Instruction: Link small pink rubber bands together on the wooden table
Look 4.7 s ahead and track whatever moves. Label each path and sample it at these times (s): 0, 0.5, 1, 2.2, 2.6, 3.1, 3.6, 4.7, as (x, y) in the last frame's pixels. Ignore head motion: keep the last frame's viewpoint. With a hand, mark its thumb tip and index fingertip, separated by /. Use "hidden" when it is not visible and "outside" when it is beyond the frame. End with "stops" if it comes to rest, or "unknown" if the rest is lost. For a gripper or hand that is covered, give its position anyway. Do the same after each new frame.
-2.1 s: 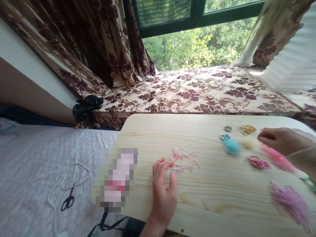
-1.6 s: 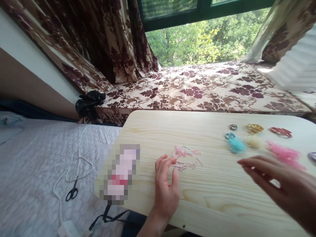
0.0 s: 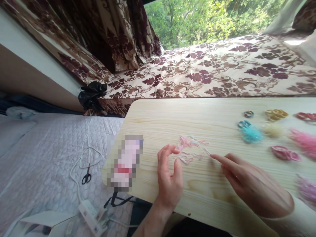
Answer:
small pale lilac rubber band: (207, 153) (212, 159) (211, 162) hidden hidden hidden hidden hidden
left hand: (176, 158)/(174, 145) (176, 159)/(177, 147) (176, 159)/(178, 148) (177, 159)/(178, 149) (176, 159)/(179, 149) (176, 159)/(179, 149) (176, 159)/(182, 152) (175, 159)/(180, 150)
right hand: (224, 163)/(208, 156) (218, 159)/(213, 159) (212, 158)/(217, 167) (255, 183)/(249, 176) (207, 168)/(194, 164) (215, 171)/(204, 164) (212, 166)/(199, 156) (214, 164)/(200, 155)

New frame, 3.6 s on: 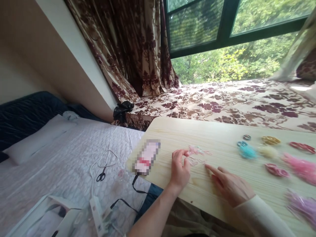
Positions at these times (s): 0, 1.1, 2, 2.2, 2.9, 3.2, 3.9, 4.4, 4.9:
small purple rubber band: hidden (204, 163) (208, 166) (208, 166) (257, 185) (315, 210) hidden hidden hidden
right hand: (214, 173)/(204, 165) (215, 171)/(205, 164) (212, 164)/(212, 168) (212, 163)/(212, 171) (260, 183)/(263, 191) outside (232, 172)/(231, 176) (206, 159)/(205, 163) (206, 157)/(208, 165)

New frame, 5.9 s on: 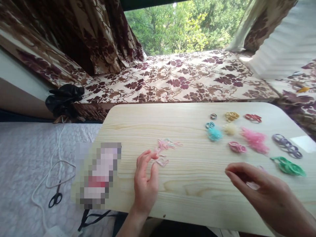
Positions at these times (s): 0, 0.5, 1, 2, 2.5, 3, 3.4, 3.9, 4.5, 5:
small purple rubber band: (226, 170) (270, 179) hidden hidden hidden hidden hidden hidden hidden hidden
left hand: (153, 163)/(157, 156) (154, 163)/(157, 157) (152, 162)/(156, 154) (151, 161)/(153, 151) (151, 162)/(155, 152) stops
right hand: (227, 172)/(227, 175) (271, 183)/(269, 180) (202, 179)/(195, 171) (178, 151)/(173, 149) (178, 147)/(173, 145) (177, 150)/(171, 152) (178, 146)/(169, 147) (182, 147)/(176, 151) (186, 152)/(182, 154) (185, 154)/(181, 151)

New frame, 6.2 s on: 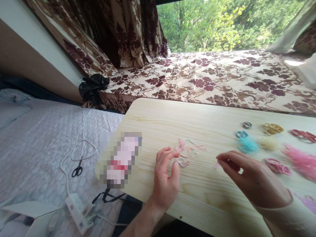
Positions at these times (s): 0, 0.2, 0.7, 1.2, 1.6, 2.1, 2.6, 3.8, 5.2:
small pinkish-purple rubber band: (216, 165) (216, 165) (216, 165) (216, 165) (216, 167) (218, 168) (274, 213) hidden hidden
right hand: (219, 158)/(217, 163) (227, 157)/(224, 160) (225, 163)/(220, 163) (226, 166)/(218, 163) (224, 165)/(221, 166) (222, 168)/(221, 174) (282, 220)/(275, 224) (262, 219)/(250, 212) (311, 220)/(295, 208)

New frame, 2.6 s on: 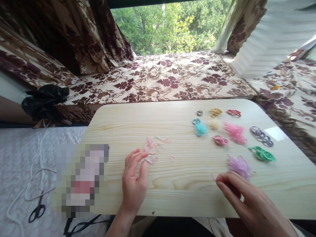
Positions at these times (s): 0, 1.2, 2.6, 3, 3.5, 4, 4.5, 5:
right hand: (219, 180)/(217, 186) (213, 185)/(207, 183) (239, 173)/(232, 168) (261, 172)/(255, 169) (253, 132)/(249, 133) (227, 173)/(217, 168) (183, 162)/(174, 159) (175, 158)/(173, 160)

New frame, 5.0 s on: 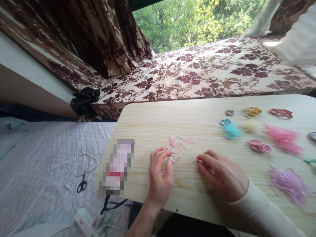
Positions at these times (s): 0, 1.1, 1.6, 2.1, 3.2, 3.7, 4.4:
small pale green rubber band: (183, 149) (183, 149) (183, 149) (183, 149) (183, 149) (183, 149) (187, 154)
right hand: (200, 161)/(197, 163) (190, 158)/(192, 163) (198, 163)/(200, 169) unknown

